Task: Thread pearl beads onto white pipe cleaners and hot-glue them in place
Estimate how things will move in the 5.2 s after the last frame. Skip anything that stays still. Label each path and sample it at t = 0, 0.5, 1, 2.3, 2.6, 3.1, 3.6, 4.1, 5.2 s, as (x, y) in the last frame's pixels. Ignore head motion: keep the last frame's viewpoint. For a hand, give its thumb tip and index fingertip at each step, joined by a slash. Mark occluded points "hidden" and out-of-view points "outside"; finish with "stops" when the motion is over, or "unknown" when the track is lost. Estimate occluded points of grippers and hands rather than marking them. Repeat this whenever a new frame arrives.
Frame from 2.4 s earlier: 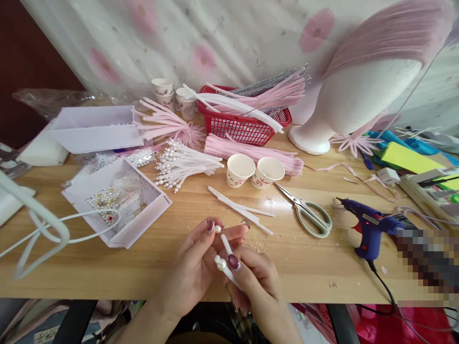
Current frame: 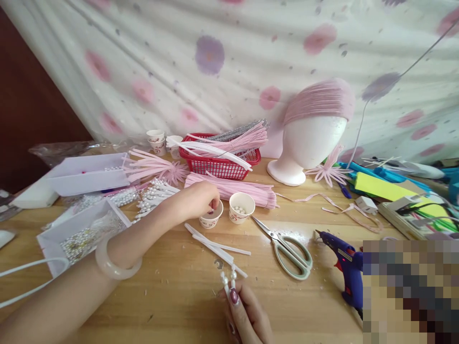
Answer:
pair of white pipe cleaners with pearls: hidden (209, 288) (204, 293) (200, 295) (199, 296) (198, 298) (200, 296) (187, 313) (186, 311)
large pearl bead: hidden (218, 276) (214, 280) (211, 285) (212, 286) (209, 287) (209, 279) (190, 296) (190, 297)
small pearl bead: hidden (179, 249) (184, 261) (186, 276) (186, 277) (189, 283) (191, 285) (178, 311) (181, 310)
small pearl bead: hidden hidden hidden hidden hidden hidden hidden (178, 262) (184, 279)
left hand: (206, 208)/(215, 216) (178, 252)/(180, 250) (186, 265)/(188, 258) (188, 276)/(188, 272) (189, 278)/(191, 277) (190, 281)/(193, 281) (180, 272)/(183, 254) (180, 263)/(189, 253) (184, 270)/(185, 280)

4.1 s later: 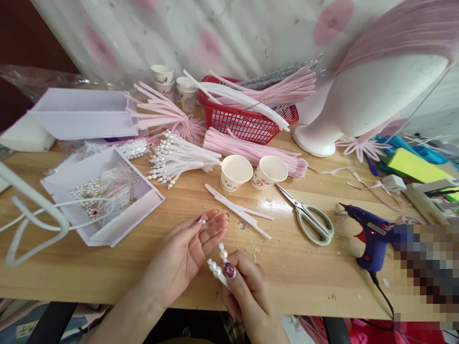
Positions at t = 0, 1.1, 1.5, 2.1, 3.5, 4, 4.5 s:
pair of white pipe cleaners with pearls: (222, 269) (221, 267) (221, 265) (220, 267) (223, 251) (221, 254) (217, 254)
small pearl bead: (203, 221) (217, 238) (215, 239) (220, 244) hidden hidden hidden
left hand: (205, 222)/(215, 214) (216, 230)/(217, 240) (215, 231)/(215, 241) (219, 236)/(220, 245) (221, 246)/(227, 231) (226, 251)/(237, 247) (221, 248)/(233, 249)

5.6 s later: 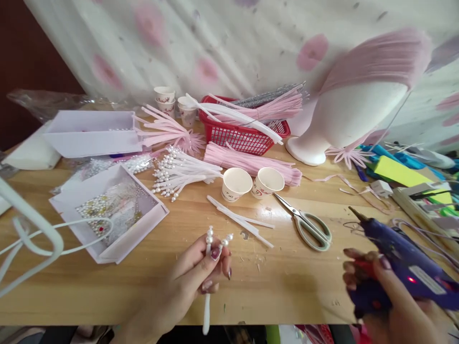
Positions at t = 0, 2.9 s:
pair of white pipe cleaners with pearls: (213, 263) (221, 271)
left hand: (225, 246)/(227, 260) (201, 271)/(228, 266)

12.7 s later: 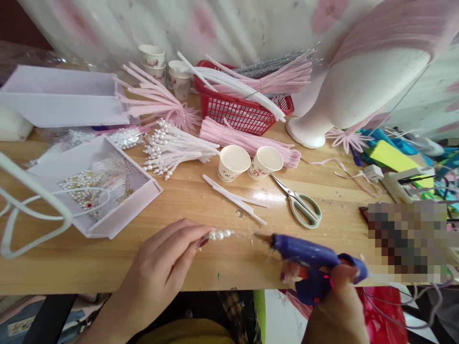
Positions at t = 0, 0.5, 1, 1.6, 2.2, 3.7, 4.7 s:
pair of white pipe cleaners with pearls: (208, 236) (200, 226) (236, 245) (242, 231) (229, 226) hidden (208, 254)
tiny pearl bead: hidden hidden hidden hidden hidden (175, 211) (181, 222)
left hand: (194, 239)/(212, 236) (211, 215)/(211, 221) (242, 236)/(227, 202) (134, 176)/(144, 182) (147, 190)/(158, 197) (169, 201)/(181, 216) (181, 218)/(186, 198)

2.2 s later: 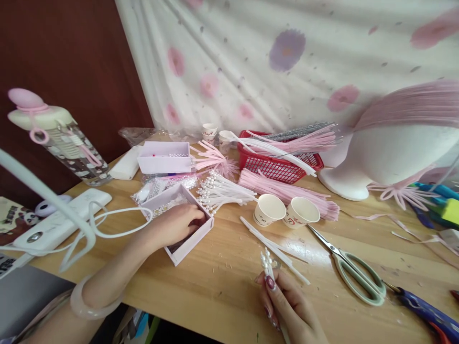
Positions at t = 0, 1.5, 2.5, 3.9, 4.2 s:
pair of white pipe cleaners with pearls: (270, 273) hidden (255, 296) (260, 299) (262, 306)
tiny pearl bead: hidden (231, 248) (232, 258) (240, 268) (241, 279)
left hand: (197, 225)/(204, 232) (229, 238)/(233, 252) (235, 254)/(234, 237) (244, 263)/(240, 234) (245, 271)/(240, 238)

